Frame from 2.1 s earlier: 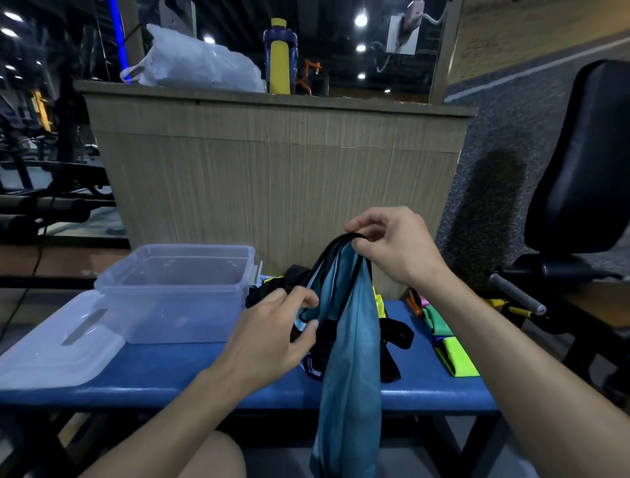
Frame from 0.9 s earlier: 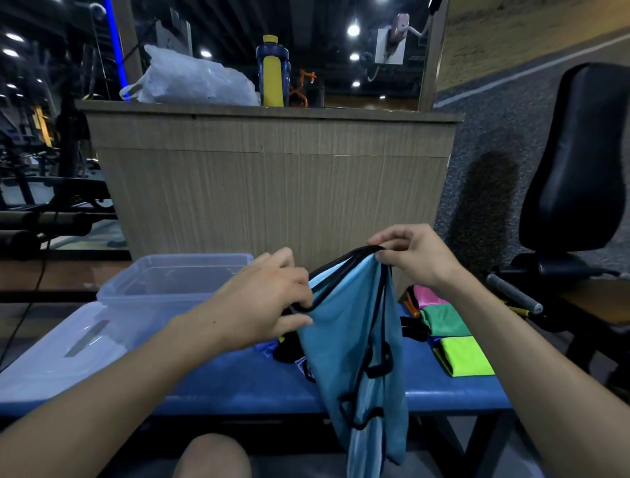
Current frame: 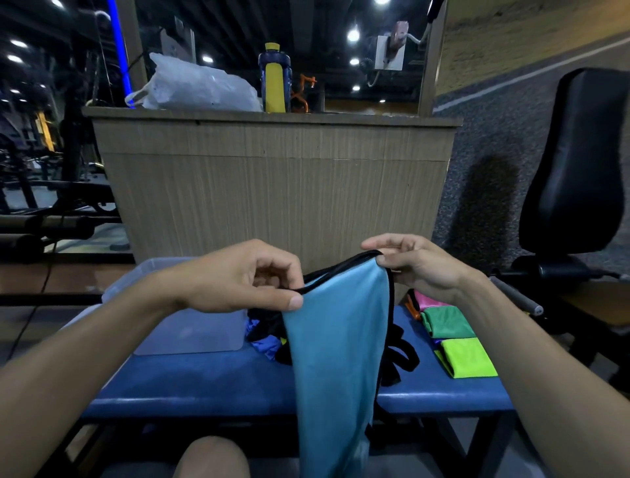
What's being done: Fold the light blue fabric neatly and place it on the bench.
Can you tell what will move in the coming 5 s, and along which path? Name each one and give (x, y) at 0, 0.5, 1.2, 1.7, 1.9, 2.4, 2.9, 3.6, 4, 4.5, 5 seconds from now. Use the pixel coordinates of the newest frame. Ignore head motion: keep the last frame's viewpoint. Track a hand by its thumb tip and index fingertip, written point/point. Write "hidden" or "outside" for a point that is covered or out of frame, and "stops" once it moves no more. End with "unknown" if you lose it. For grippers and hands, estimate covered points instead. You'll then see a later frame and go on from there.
light blue fabric vest with black trim: (340, 360) (308, 335) (299, 316) (401, 338) (451, 310) (347, 328) (348, 345) (332, 330) (366, 344) (364, 339) (361, 338)
left hand: (304, 300)/(296, 304) (295, 219)/(278, 214) (322, 188)/(300, 196) (387, 219)/(415, 221) (349, 207)/(369, 209) (245, 346)/(245, 360) (352, 331)/(354, 327) (430, 317)/(430, 296) (415, 278)/(419, 281) (417, 274)/(422, 275) (408, 268)/(404, 276)
right hand: (377, 263)/(363, 248) (374, 244)/(362, 231) (368, 242)/(363, 242) (449, 257)/(428, 262) (405, 189)/(407, 200) (265, 298)/(270, 296) (393, 297)/(396, 299) (444, 318)/(442, 309) (447, 315)/(445, 306) (418, 312)/(419, 305) (421, 319)/(421, 317)

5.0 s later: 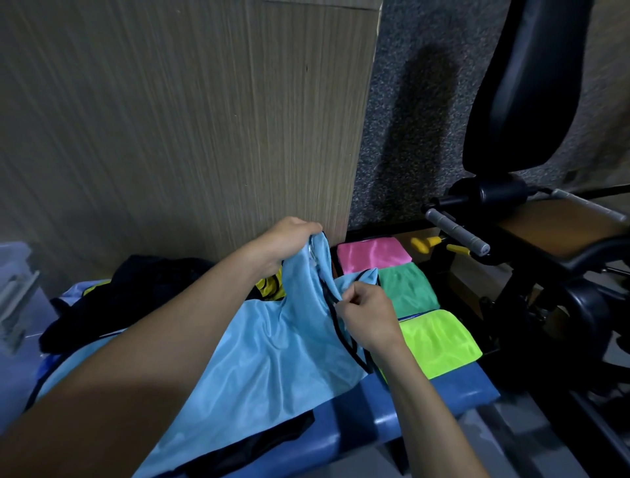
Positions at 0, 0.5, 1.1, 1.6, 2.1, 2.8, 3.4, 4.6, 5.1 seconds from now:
light blue fabric vest with black trim: (246, 365) (248, 365) (248, 363) (248, 361) (244, 363) (249, 370) (243, 373) stops
left hand: (321, 227)/(315, 242) (319, 226)/(323, 227) (327, 232)/(340, 231) (326, 227)/(334, 235) (334, 237)/(340, 246) (345, 271)/(349, 266) (332, 253)/(331, 254) (335, 241)/(333, 246) (355, 288)/(334, 299)
right hand: (344, 310)/(342, 310) (367, 267)/(357, 295) (348, 253)/(323, 260) (352, 262)/(366, 267) (372, 272)/(382, 271) (370, 285)/(372, 274) (352, 281)/(364, 281) (378, 269)/(373, 269) (376, 278)/(368, 273)

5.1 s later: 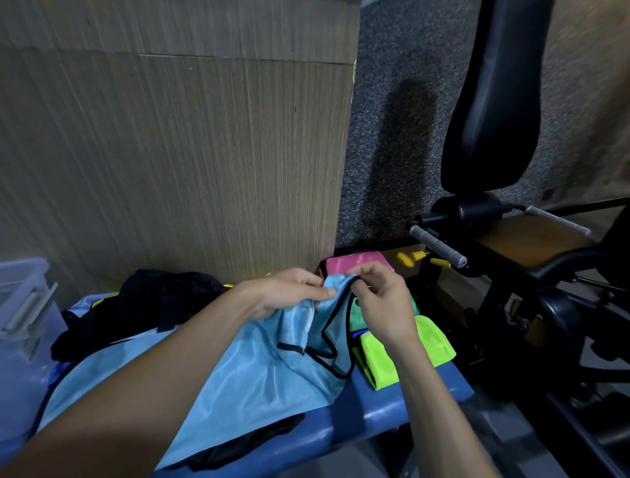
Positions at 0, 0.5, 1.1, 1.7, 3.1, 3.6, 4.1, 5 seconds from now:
light blue fabric vest with black trim: (241, 375) (245, 376) (249, 373) (243, 374) (250, 368) (204, 369) (200, 380) (207, 389)
left hand: (339, 294)/(321, 305) (336, 274)/(332, 278) (334, 271)/(332, 261) (331, 280)/(332, 272) (346, 268)/(343, 269) (340, 288)/(345, 286) (337, 377)/(347, 354) (349, 389)/(343, 378)
right hand: (357, 285)/(349, 280) (356, 284)/(356, 295) (333, 284)/(341, 292) (352, 272)/(349, 286) (349, 289)/(344, 263) (359, 266)/(359, 272) (351, 256)/(352, 262) (372, 260)/(370, 264)

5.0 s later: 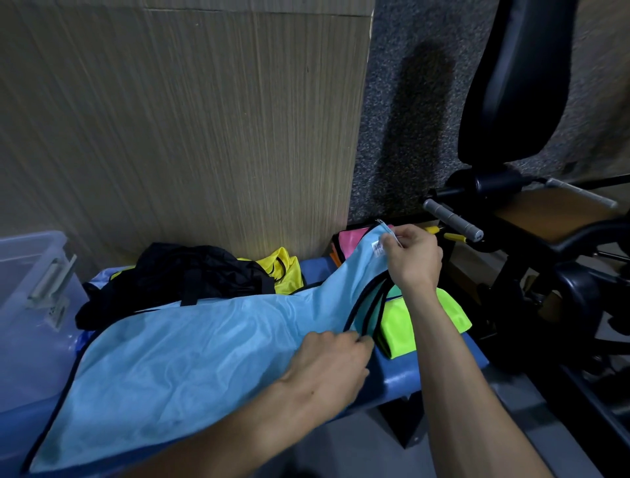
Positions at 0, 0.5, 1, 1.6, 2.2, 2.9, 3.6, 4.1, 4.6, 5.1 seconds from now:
light blue fabric vest with black trim: (226, 355) (247, 358) (223, 362) (177, 383) (177, 381) (184, 376) (192, 368) (192, 369) (180, 364) (180, 365)
left hand: (365, 356)/(359, 346) (289, 341)/(291, 315) (254, 335)/(263, 318) (102, 321)/(113, 316) (115, 306)/(139, 313) (116, 310)/(97, 341) (109, 318)/(99, 344) (113, 301)/(108, 333) (111, 298)/(99, 333) (108, 302)/(98, 338)
right hand: (388, 231)/(385, 235) (405, 238)/(406, 240) (339, 219)/(344, 232) (121, 304)/(126, 308) (124, 331)/(104, 330) (178, 330)/(188, 325) (201, 289)/(221, 304) (189, 303)/(202, 295) (156, 403)/(199, 362) (200, 397)/(220, 389)

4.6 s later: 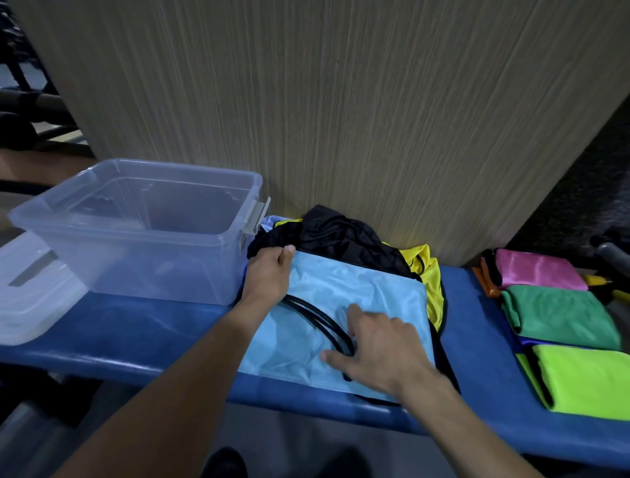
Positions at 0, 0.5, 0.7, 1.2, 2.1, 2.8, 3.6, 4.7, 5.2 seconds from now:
light blue fabric vest with black trim: (337, 323) (335, 324) (335, 324) (333, 323) (333, 332) (338, 332) (331, 327) (415, 373) (387, 370)
left hand: (288, 243)/(277, 270) (284, 246)/(273, 273) (285, 245)/(276, 272) (284, 242)/(275, 269) (353, 286)/(351, 253) (262, 289)/(257, 270) (332, 289)/(323, 257) (428, 380)/(409, 317) (400, 323)/(408, 311)
right hand: (318, 350)/(355, 329) (352, 361)/(372, 362) (370, 347)/(385, 369) (356, 366)/(367, 367) (399, 311)/(403, 331) (409, 301)/(404, 318) (393, 308)/(396, 328) (483, 354)/(485, 368) (427, 320)/(428, 308)

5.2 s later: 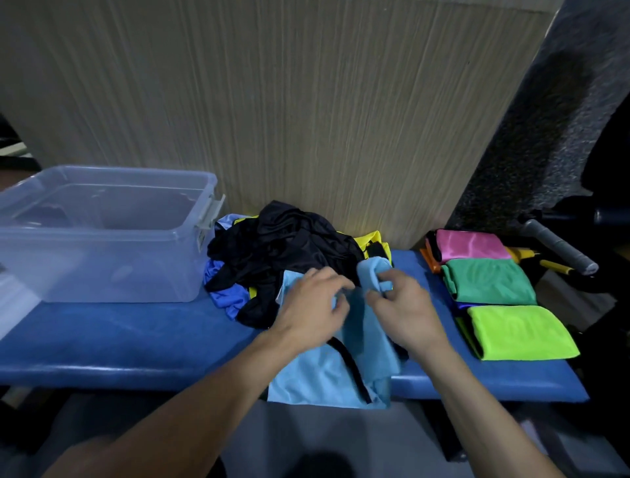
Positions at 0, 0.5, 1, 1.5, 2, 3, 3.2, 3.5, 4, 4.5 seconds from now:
light blue fabric vest with black trim: (340, 340) (318, 335) (314, 333) (317, 335) (314, 338) (386, 295) (398, 298) (370, 298) (384, 299) (385, 302)
left hand: (348, 297)/(356, 286) (302, 275)/(308, 288) (289, 277)/(282, 291) (289, 325)/(290, 269) (294, 437)/(306, 373) (360, 239)/(364, 240) (374, 227)/(367, 240) (344, 255)/(345, 262) (397, 320)/(399, 302) (380, 325)/(385, 322)
right hand: (370, 291)/(372, 281) (281, 326)/(289, 293) (330, 419)/(313, 364) (341, 418)/(320, 364) (344, 395)/(320, 362) (436, 249)/(429, 276) (442, 248)/(429, 260) (396, 313)/(416, 283) (401, 366)/(404, 332) (408, 375)/(414, 360)

